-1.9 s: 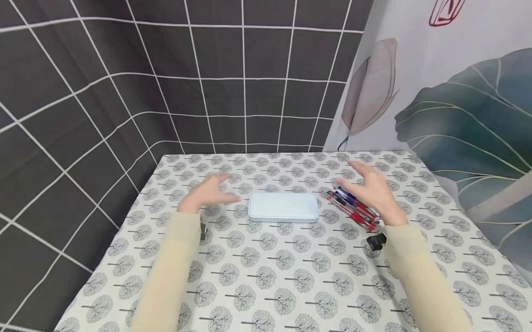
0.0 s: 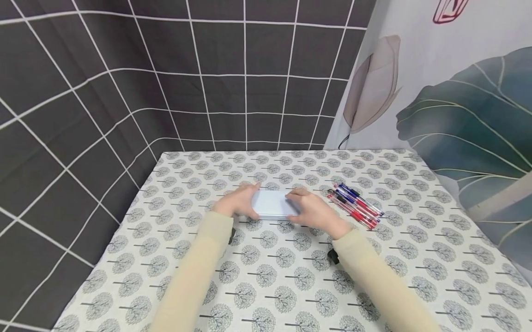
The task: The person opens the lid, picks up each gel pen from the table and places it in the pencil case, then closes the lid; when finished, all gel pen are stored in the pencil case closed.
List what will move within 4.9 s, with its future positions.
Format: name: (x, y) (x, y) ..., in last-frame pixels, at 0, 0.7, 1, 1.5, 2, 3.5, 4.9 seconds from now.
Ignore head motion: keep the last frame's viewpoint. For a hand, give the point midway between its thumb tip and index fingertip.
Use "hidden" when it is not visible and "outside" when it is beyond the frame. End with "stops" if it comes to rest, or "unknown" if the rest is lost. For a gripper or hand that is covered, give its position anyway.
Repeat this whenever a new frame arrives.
light blue pencil case: (284, 205) (284, 205) (284, 205) (284, 204) (285, 204) (284, 204) (285, 194)
right hand: (290, 208) (287, 211) (288, 212) (290, 215) (290, 212) (290, 196) (323, 173)

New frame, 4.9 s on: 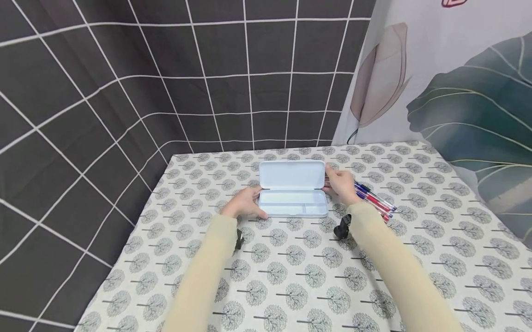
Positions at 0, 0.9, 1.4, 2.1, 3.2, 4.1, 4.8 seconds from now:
red gel pen: (358, 208) (358, 208) (358, 208) (358, 208) (356, 205) (329, 189) (308, 192)
right hand: (331, 169) (341, 170) (355, 197) (363, 209) (361, 212) (339, 195) (316, 194)

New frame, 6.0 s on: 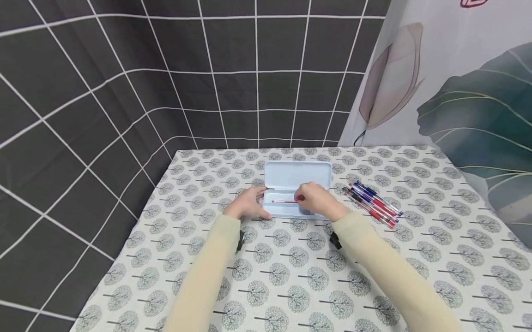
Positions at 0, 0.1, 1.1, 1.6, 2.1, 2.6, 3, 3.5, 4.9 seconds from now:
right hand: (301, 203) (300, 203) (300, 200) (304, 193) (314, 192) (329, 191) (341, 196) (356, 202) (371, 210)

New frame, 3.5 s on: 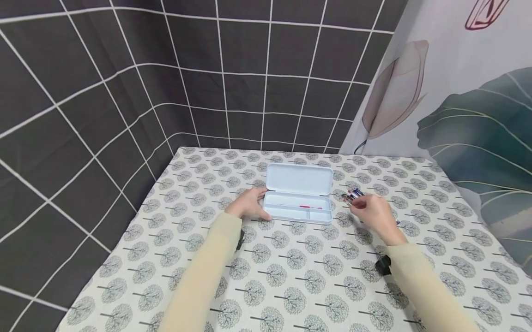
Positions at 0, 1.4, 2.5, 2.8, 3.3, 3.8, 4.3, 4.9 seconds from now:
red gel pen: hidden (365, 213) (351, 207) (343, 204) (326, 200) (310, 198) (299, 203) (299, 205)
right hand: (356, 208) (369, 217) (356, 209) (345, 207) (328, 203) (313, 201) (302, 204) (302, 205)

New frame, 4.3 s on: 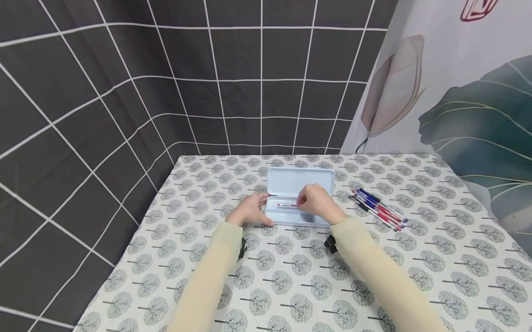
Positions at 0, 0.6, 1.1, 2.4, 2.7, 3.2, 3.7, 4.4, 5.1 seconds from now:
right hand: (304, 207) (303, 208) (303, 202) (326, 200) (332, 200) (345, 203) (361, 206) (373, 212) (380, 216)

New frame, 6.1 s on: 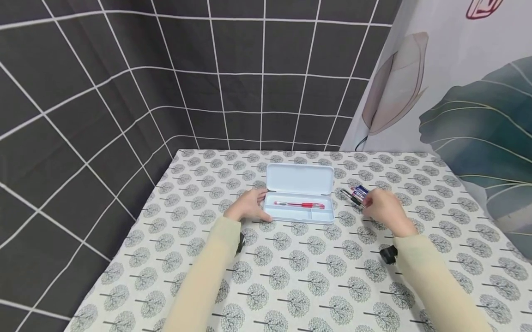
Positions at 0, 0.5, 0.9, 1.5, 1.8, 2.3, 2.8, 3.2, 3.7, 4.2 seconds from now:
black gel pen: (364, 207) (353, 204) (341, 200) (326, 200) (321, 198) (312, 199) (304, 198) (300, 199) stops
right hand: (369, 212) (360, 207) (347, 205) (331, 203) (327, 201) (318, 201) (309, 200) (307, 199) stops

